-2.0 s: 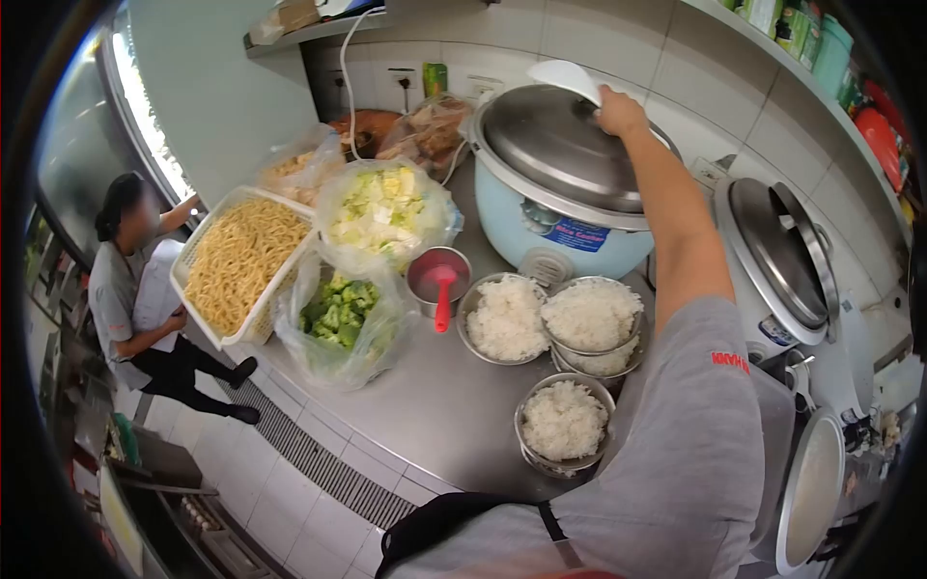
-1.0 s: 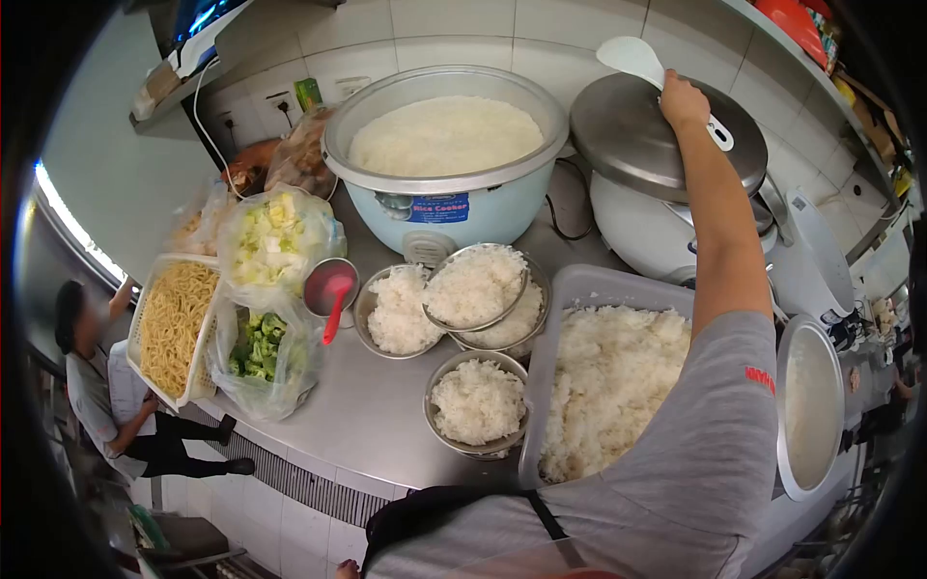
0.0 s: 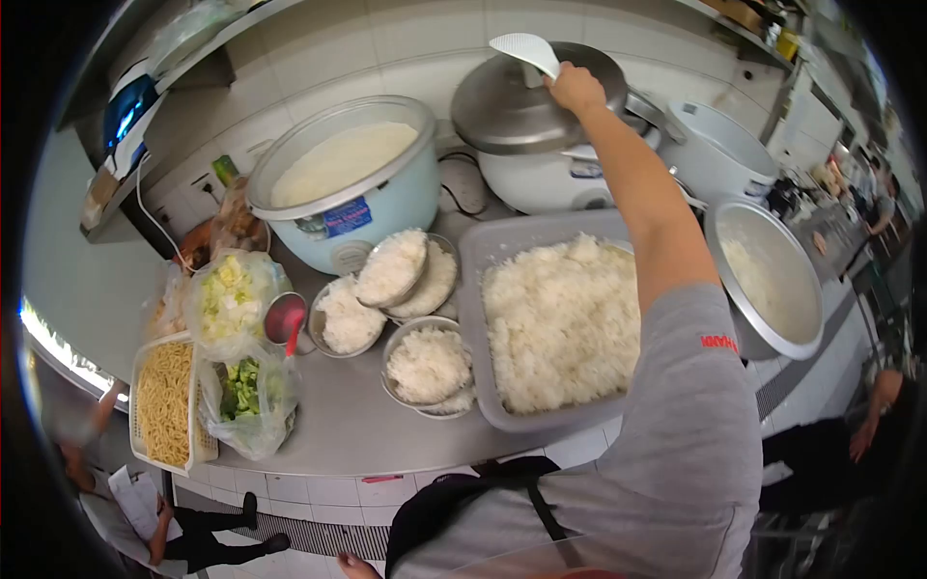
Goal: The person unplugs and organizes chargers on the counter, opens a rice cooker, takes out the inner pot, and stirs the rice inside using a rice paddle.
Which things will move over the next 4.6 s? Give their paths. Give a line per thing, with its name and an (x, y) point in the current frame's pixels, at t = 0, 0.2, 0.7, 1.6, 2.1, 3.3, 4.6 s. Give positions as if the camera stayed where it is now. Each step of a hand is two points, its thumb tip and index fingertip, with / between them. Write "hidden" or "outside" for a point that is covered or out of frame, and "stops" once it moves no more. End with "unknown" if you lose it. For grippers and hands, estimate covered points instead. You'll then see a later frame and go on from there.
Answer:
white plastic rice paddle: (546, 62) (547, 96) (515, 76) (662, 382) (783, 447) (781, 264) (330, 436)
large metal inner pot of rice: (763, 279) (763, 279) (763, 279) (763, 279) (763, 279) (757, 290) (774, 257)
left hand: (347, 545)/(340, 543) (312, 506)/(302, 500) (333, 518)/(323, 513) (682, 456)/(708, 439) (766, 497)/(782, 494) (737, 290)/(734, 267) (758, 262)/(744, 264)
right hand: (545, 76)/(564, 70) (546, 105)/(568, 99) (527, 85)/(530, 78) (674, 406)/(680, 380) (767, 458)/(771, 449) (791, 271)/(787, 259) (851, 249)/(842, 242)

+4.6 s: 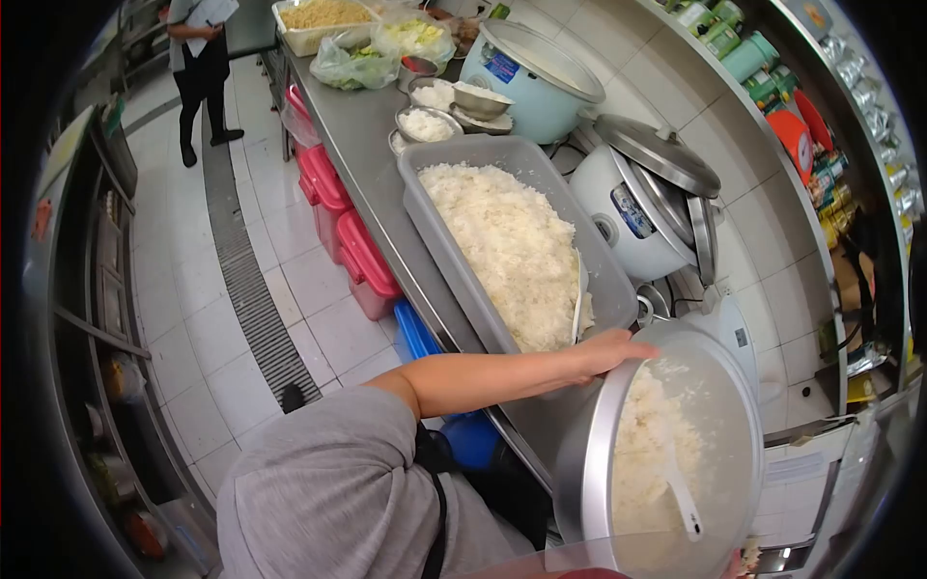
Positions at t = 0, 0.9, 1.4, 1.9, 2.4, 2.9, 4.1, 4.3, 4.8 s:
white plastic rice paddle: (676, 481) (676, 481) (676, 481) (321, 99) (304, 96) (292, 112) (393, 58) (377, 63) (491, 15)
large metal inner pot of rice: (666, 456) (285, 112) (307, 113) (290, 99) (289, 97) (294, 101) (313, 106) stops
left hand: (653, 349)/(641, 356) (192, 82)/(198, 79) (223, 96)/(225, 94) (219, 84)/(221, 89) (220, 81)/(222, 87) (219, 86)/(219, 96) (222, 87)/(230, 90) stops
right hand: (734, 543)/(732, 533) (410, 82)/(413, 86) (414, 83)/(421, 80) (333, 105)/(336, 95) (318, 96)/(316, 92) (303, 115)/(302, 109) (396, 65)/(400, 60) (382, 70)/(388, 65) (489, 22)/(493, 22)

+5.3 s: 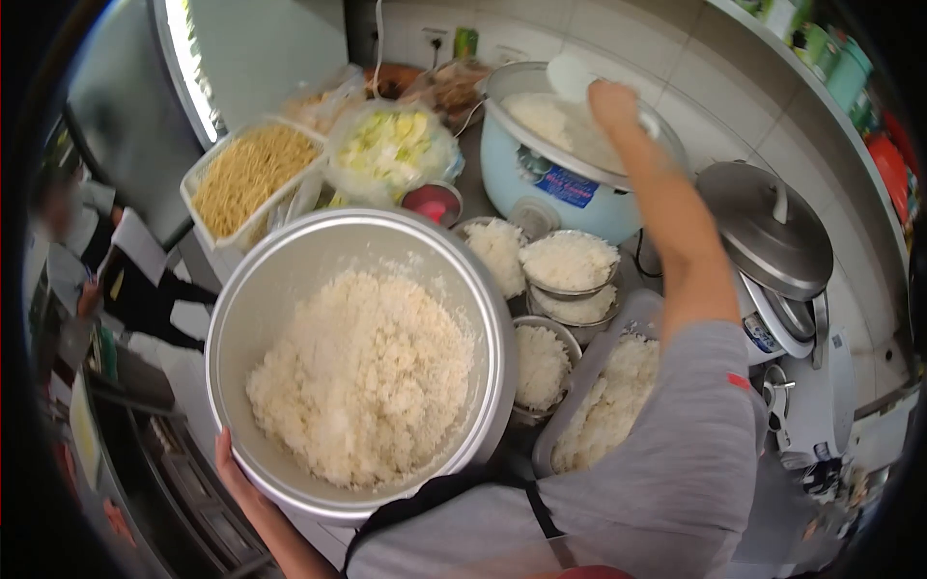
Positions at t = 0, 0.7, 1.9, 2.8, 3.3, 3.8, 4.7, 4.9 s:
white plastic rice paddle: (587, 90) (308, 349) (506, 203) (409, 299) (390, 416) (402, 397) (489, 286) (579, 147)
large metal inner pot of rice: (361, 363) (306, 402) (353, 366) (339, 399) (329, 403) (332, 393) (356, 369) (361, 365)
right hand: (599, 92)/(599, 91) (334, 341)/(326, 334) (536, 225)/(527, 202) (437, 277)/(423, 270) (405, 410)/(394, 403) (417, 397)/(404, 386) (503, 301)/(481, 281) (589, 179)/(575, 155)

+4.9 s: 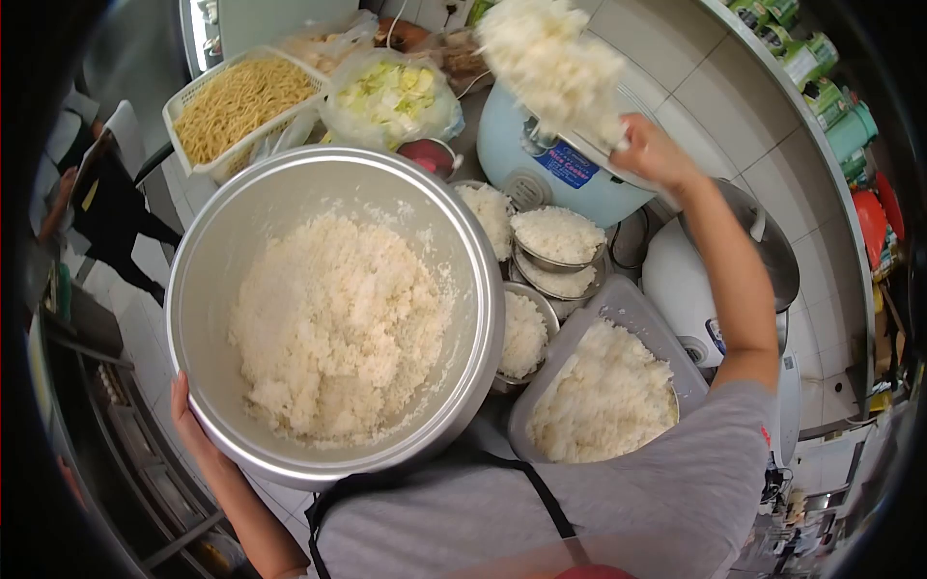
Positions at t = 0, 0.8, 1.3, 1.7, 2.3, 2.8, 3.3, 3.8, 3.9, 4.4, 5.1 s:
white plastic rice paddle: (608, 127) (506, 108) (401, 213) (391, 382) (335, 322) (366, 394) (401, 323) (639, 108) (648, 104) (542, 102) (281, 251)
large metal inner pot of rice: (335, 314) (331, 315) (311, 337) (300, 351) (299, 355) (294, 354) (297, 333) (332, 315) (334, 314) (334, 320) (287, 351)
left hand: (178, 369)/(191, 355) (180, 369)/(191, 355) (180, 369)/(188, 356) (181, 367)/(187, 356) (182, 369)/(187, 360) (181, 370)/(184, 360) (181, 371)/(186, 355) (180, 370)/(188, 355) (180, 369)/(187, 355) (177, 376)/(188, 364) (169, 386)/(173, 373)
right hand: (611, 158)/(599, 134) (520, 135)/(521, 122) (423, 211)/(426, 200) (421, 362)/(416, 356) (371, 327)/(364, 311) (387, 395)/(375, 378) (420, 329)/(410, 311) (637, 130)/(632, 117) (650, 123)/(650, 114) (564, 126)/(568, 100) (293, 256)/(300, 241)

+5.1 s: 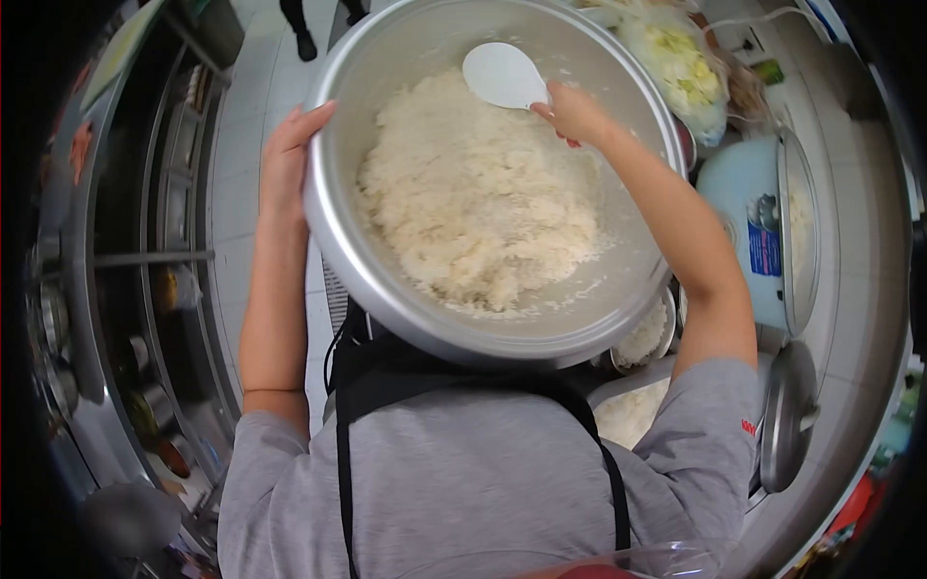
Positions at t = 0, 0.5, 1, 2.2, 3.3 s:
white plastic rice paddle: (532, 93) (583, 144) (480, 149) (539, 272) (521, 250)
large metal inner pot of rice: (495, 179) (487, 185) (490, 189) (489, 205) (490, 204)
left hand: (324, 102)/(333, 96) (347, 108)/(349, 103) (352, 113)/(354, 108) stops
right hand: (542, 106)/(555, 102) (570, 159)/(585, 152) (481, 159)/(498, 158) (553, 285)/(575, 281) (522, 225)/(528, 216)

